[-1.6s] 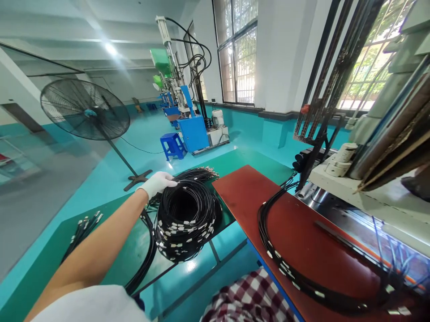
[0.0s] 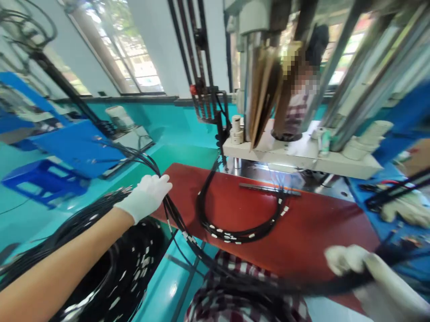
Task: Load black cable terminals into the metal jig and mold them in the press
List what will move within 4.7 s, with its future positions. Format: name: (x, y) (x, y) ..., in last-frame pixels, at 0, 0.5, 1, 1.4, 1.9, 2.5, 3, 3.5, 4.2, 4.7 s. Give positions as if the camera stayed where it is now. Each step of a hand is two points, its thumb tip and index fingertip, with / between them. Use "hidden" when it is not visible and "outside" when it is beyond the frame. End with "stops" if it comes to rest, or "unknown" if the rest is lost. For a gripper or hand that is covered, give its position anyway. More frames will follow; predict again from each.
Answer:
black cable bundle with metal terminals: (232, 276) (239, 277) (231, 275) (228, 266) (228, 259) (226, 258) (227, 258) (232, 252) (227, 257) (231, 255)
long metal jig bar: (270, 191) (268, 190) (267, 190) (240, 196) (280, 202) (282, 202) (279, 201) (280, 201) (286, 202) (279, 201)
left hand: (157, 190)/(164, 193) (287, 179)/(291, 177) (265, 190)/(263, 183) (235, 199)/(232, 200) (283, 198)/(277, 217) (287, 200)/(279, 214) (282, 196)/(277, 213) (282, 198)/(279, 212) (285, 207)/(275, 213) (281, 199)/(277, 215)

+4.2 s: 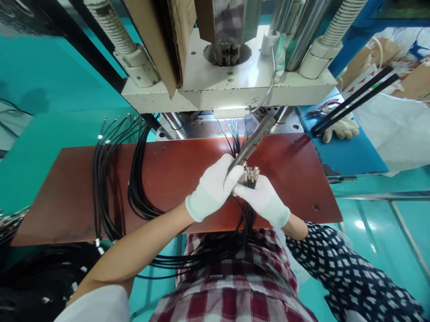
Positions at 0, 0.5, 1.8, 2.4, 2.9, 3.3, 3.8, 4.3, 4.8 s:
long metal jig bar: (242, 157) (233, 159) (228, 157) (232, 160) (237, 163) (231, 161) (237, 167) (238, 169) (232, 162)
left hand: (241, 165)/(231, 175) (233, 158)/(233, 177) (229, 153)/(230, 173) (232, 160)/(232, 177) (241, 169)/(236, 178) (232, 160)/(233, 175) (236, 167)/(234, 182) (242, 177)/(229, 182) (229, 161)/(231, 177)
right hand: (232, 187)/(231, 188) (255, 176)/(249, 173) (248, 173)/(250, 176) (249, 169)/(243, 176) (236, 177)/(240, 187) (247, 186)/(252, 188) (256, 171)/(244, 183) (244, 176)/(247, 187) (258, 182)/(247, 178)

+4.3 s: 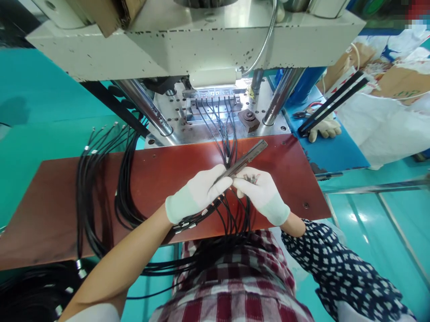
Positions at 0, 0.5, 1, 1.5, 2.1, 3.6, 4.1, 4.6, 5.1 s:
black cable bundle with metal terminals: (161, 269) (164, 268) (166, 278) (162, 274) (159, 272) (156, 273) (158, 273) (158, 273) (154, 275)
long metal jig bar: (228, 174) (221, 167) (210, 163) (224, 173) (221, 179) (215, 180) (217, 181) (216, 179) (212, 176)
left hand: (231, 181)/(220, 187) (217, 166)/(221, 182) (203, 163)/(209, 181) (220, 176)/(220, 189) (225, 186)/(212, 193) (217, 185)/(210, 195) (217, 185)/(215, 195) (216, 183)/(212, 195) (214, 179)/(206, 193)
right hand: (233, 180)/(238, 191) (248, 185)/(238, 182) (252, 177)/(250, 185) (241, 180)/(238, 181) (234, 179)/(234, 189) (237, 179)/(243, 185) (237, 179)/(245, 185) (241, 184)/(240, 178) (252, 167)/(250, 176)

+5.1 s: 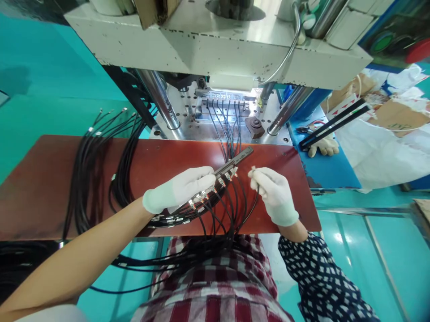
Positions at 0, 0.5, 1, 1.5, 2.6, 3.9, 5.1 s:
black cable bundle with metal terminals: (146, 263) (145, 262) (145, 260) (145, 258) (145, 259) (144, 257) (139, 256)
right hand: (254, 172)/(250, 180) (241, 174)/(242, 183) (240, 174)/(244, 184) (240, 175)/(243, 184) (238, 174)/(242, 183) (239, 182)/(239, 182) (220, 191)/(223, 197)

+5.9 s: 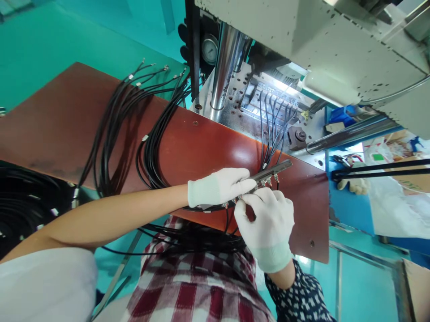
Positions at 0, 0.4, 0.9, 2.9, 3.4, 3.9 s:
black cable bundle with metal terminals: (155, 231) (154, 232) (149, 231) (103, 157) stops
black cable bundle with white labels: (168, 186) (168, 186) (168, 186) (212, 201) (206, 240) (165, 280)
long metal jig bar: (251, 181) (248, 180) (250, 183) (295, 191) stops
long metal jig bar: (278, 96) (278, 96) (278, 96) hidden hidden (251, 138)
left hand: (256, 182)/(238, 189) (256, 180)/(239, 189) (257, 185)/(238, 190) (287, 125)/(282, 137) (312, 148)/(298, 166) (216, 151)/(210, 176)
right hand: (244, 199)/(243, 203) (237, 203)/(238, 207) (231, 205)/(231, 210) unknown

